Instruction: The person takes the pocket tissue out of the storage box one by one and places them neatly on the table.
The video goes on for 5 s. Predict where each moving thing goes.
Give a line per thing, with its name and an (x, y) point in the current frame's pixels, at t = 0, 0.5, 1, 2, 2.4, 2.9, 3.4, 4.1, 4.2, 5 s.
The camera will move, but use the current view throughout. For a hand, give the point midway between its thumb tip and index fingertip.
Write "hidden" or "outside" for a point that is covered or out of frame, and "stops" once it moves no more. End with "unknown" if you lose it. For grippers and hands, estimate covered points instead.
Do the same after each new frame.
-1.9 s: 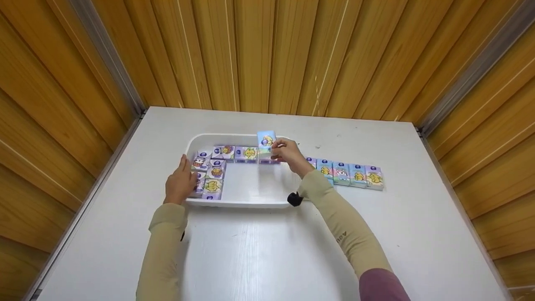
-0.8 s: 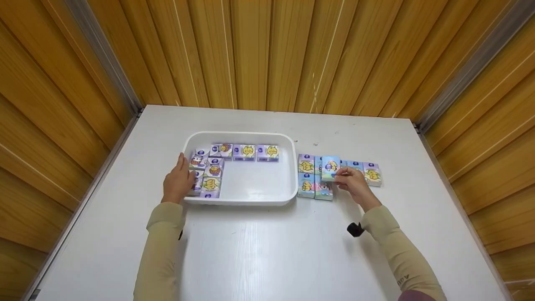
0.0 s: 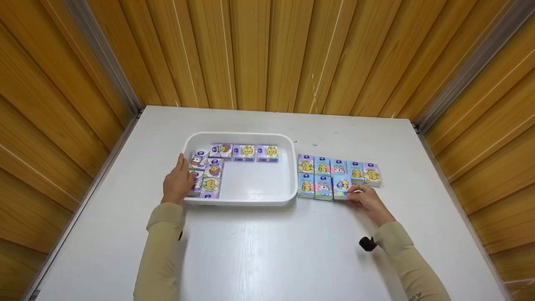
right hand: (352, 197) (352, 201) (351, 200) (331, 177) (307, 173) (300, 176) (302, 182) (303, 185) (303, 185) (285, 157)

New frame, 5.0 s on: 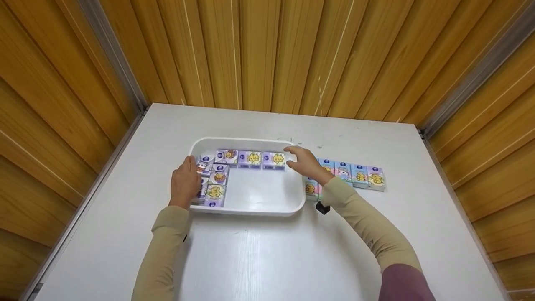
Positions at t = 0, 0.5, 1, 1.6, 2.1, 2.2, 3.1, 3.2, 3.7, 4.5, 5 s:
purple tissue pack with yellow cartoon: (274, 160) (272, 159) (273, 160) (271, 167) (273, 170) (274, 171) (274, 172) (275, 171) (275, 176) (273, 173) (285, 163)
right hand: (289, 158) (281, 162) (281, 164) (285, 179) (287, 179) (284, 174) (281, 175) (283, 176) (278, 176) (278, 178) (290, 163)

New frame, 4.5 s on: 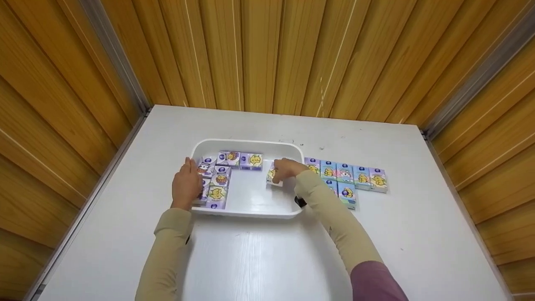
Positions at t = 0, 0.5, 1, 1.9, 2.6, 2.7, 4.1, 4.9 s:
purple tissue pack with yellow cartoon: (274, 175) (287, 164) (312, 160) (355, 183) (365, 193) stops
right hand: (280, 180) (291, 165) (317, 161) (357, 183) (366, 192) (367, 193) (364, 194) (340, 173)

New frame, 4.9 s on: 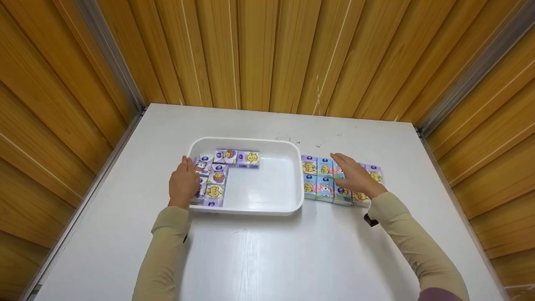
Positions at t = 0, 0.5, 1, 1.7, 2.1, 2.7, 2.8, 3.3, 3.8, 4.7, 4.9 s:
purple tissue pack with yellow cartoon: (248, 158) (248, 158) (248, 158) (248, 158) (248, 158) (247, 161) (247, 162) (248, 164) (250, 166) (247, 169) (247, 169)
right hand: (336, 170) (303, 163) (276, 160) (263, 161) (264, 165) (260, 174) (260, 176) (252, 180) (261, 173) (258, 167) (258, 167)

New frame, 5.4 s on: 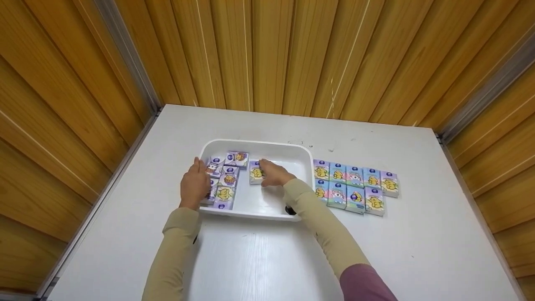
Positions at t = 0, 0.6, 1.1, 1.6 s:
purple tissue pack with yellow cartoon: (257, 172) (257, 172) (261, 169) (272, 158)
right hand: (265, 175) (268, 174) (269, 169) (281, 158)

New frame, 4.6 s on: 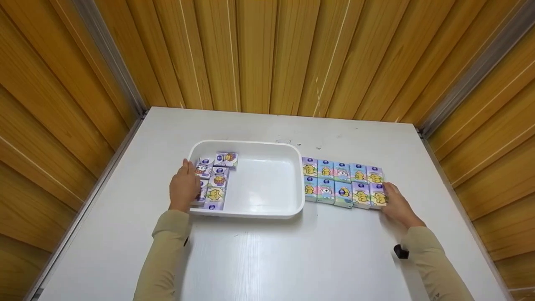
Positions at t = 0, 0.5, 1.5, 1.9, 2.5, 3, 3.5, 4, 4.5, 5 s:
right hand: (391, 197) (386, 194) (343, 171) (319, 162) (276, 171) (248, 188) (230, 192) (223, 193) (223, 194) (231, 198)

